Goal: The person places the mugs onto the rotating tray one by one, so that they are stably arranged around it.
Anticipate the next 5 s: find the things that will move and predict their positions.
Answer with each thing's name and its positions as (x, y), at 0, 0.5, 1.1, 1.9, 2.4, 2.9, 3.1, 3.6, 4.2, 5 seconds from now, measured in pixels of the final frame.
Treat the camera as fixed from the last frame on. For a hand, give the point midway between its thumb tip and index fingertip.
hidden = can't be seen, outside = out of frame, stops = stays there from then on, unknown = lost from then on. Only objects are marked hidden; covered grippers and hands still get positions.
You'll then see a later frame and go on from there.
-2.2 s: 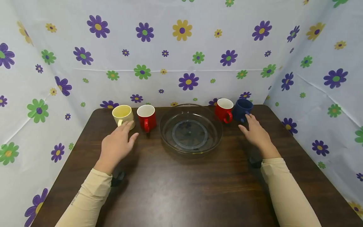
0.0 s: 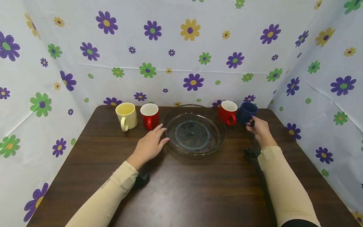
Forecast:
dark blue mug: (247, 113) (254, 109) (252, 99) (234, 96) (219, 99) (206, 103) (201, 105) (197, 113) (194, 116) (195, 117)
right hand: (253, 119) (261, 115) (263, 107) (248, 103) (234, 105) (219, 107) (214, 109) (208, 115) stops

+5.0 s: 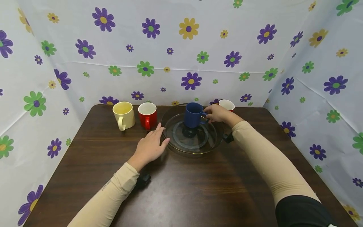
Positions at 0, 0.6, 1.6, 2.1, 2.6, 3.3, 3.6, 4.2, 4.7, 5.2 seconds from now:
right hand: (204, 115) (203, 113) (201, 112) (218, 102) unknown

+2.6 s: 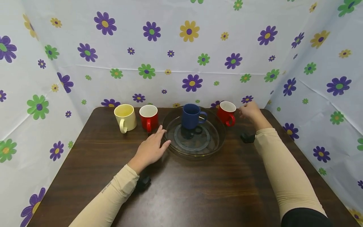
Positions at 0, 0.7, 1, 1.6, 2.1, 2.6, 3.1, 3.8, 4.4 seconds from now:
red mug with white inside: (227, 113) (227, 113) (227, 112) (227, 112) (226, 111) (226, 111) (226, 110) (232, 104) (231, 104)

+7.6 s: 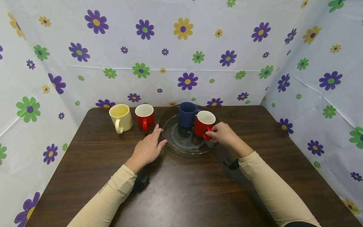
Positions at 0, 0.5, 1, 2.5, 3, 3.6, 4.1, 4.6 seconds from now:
red mug with white inside: (205, 124) (208, 124) (198, 118) stops
right hand: (208, 136) (208, 137) (217, 130) (220, 126) (218, 121) (222, 118) (221, 126) (220, 131)

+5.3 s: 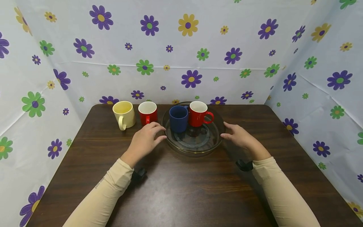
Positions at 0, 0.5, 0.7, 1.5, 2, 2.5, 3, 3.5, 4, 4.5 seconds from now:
left hand: (165, 135) (165, 135) (165, 136) (167, 126) (174, 121) stops
right hand: (223, 129) (223, 127) (223, 126) (223, 125) (223, 126) (223, 126) (223, 126) (222, 123) (208, 114) (207, 114)

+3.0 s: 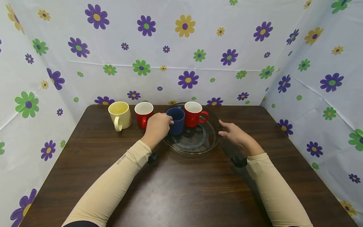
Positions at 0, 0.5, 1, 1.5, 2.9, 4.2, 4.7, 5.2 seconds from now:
left hand: (171, 121) (172, 121) (172, 121) (172, 121) (174, 123) (141, 112) (135, 119) (112, 124)
right hand: (220, 127) (219, 124) (205, 115) (203, 115) (201, 113) (219, 126) stops

